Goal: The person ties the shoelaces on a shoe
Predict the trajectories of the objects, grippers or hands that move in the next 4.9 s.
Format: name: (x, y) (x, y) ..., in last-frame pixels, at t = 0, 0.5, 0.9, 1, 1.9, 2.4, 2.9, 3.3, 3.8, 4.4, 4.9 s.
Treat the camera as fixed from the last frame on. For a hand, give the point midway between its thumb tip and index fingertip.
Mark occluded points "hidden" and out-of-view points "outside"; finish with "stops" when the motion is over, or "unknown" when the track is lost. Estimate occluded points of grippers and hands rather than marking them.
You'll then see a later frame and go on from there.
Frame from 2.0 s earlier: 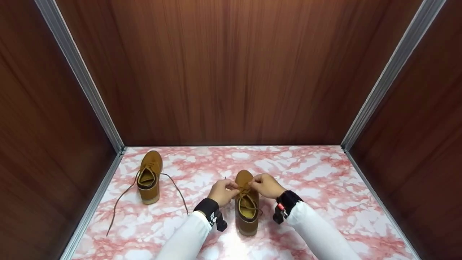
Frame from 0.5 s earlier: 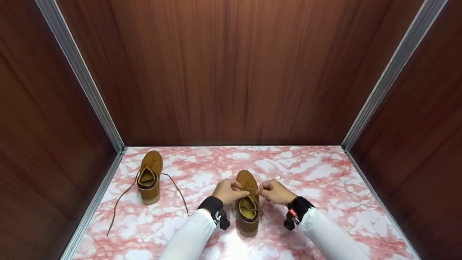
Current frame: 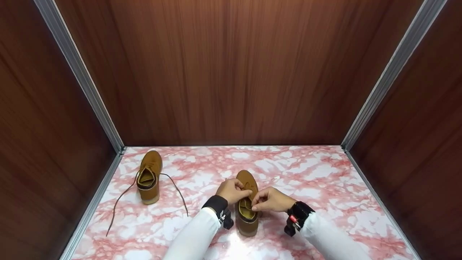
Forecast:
right hand: (256, 205) (254, 208) (255, 207) (255, 206) (257, 195) (259, 192) (257, 190) (257, 190) (256, 191) (253, 188) (250, 188)

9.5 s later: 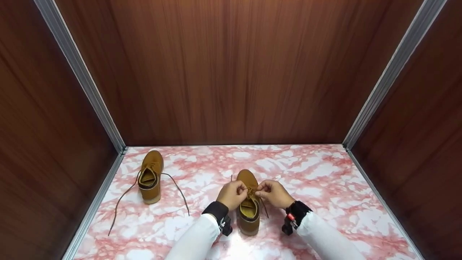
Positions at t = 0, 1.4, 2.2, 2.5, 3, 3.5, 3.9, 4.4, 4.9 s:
left hand: (250, 189) (241, 185) (239, 183) (243, 179) (243, 185) (241, 186) stops
right hand: (260, 190) (265, 190) (267, 189) (263, 189) (262, 189) (268, 185) (263, 190) (269, 188) (272, 186)

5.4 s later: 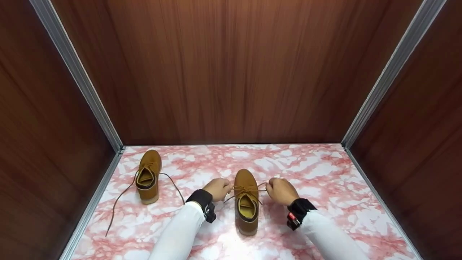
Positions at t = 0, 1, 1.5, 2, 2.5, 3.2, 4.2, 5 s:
left hand: (234, 187) (229, 191) (228, 192) (226, 193) (224, 192) (225, 198) (229, 192) (220, 189)

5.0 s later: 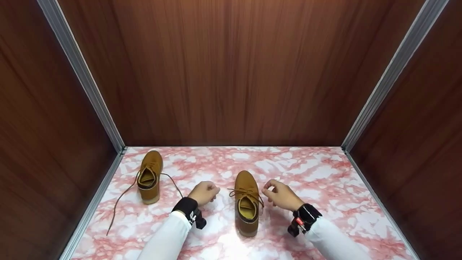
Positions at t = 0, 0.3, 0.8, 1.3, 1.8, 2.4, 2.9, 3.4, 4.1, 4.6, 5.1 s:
tan lace-up shoe: (247, 204) (247, 204) (247, 203) (247, 203) (247, 203) (251, 186) (263, 168) stops
tan lace-up shoe: (149, 177) (149, 177) (149, 177) (149, 177) (150, 177) (149, 177) (150, 177) (151, 177) (160, 174) (181, 167) (208, 166)
left hand: (221, 190) (216, 185) (201, 177) (161, 167) (145, 181) (145, 183) (145, 184) (144, 184) (153, 183) (174, 178) (196, 179)
right hand: (267, 189) (257, 200) (253, 217) (254, 222) (257, 222) (263, 200) (273, 178) (274, 178) (272, 169) (251, 171) (232, 178)

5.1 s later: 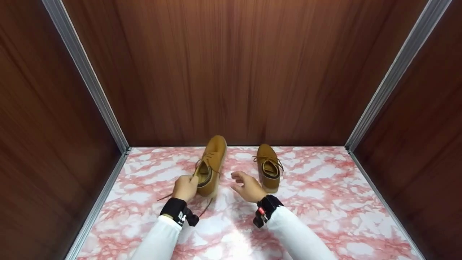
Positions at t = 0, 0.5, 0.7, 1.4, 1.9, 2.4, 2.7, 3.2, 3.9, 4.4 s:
tan lace-up shoe: (211, 166) (223, 168) (220, 168) (225, 190) (231, 200) (233, 201) (233, 201) (236, 204) stops
left hand: (199, 179) (209, 180) (208, 181) (215, 197) (224, 202) (230, 198) (230, 197) (235, 202) (228, 197) (228, 198)
right hand: (235, 178) (235, 182) (240, 185) (272, 187) (269, 187) (267, 187) (268, 176) (272, 172) (274, 172) (274, 175)

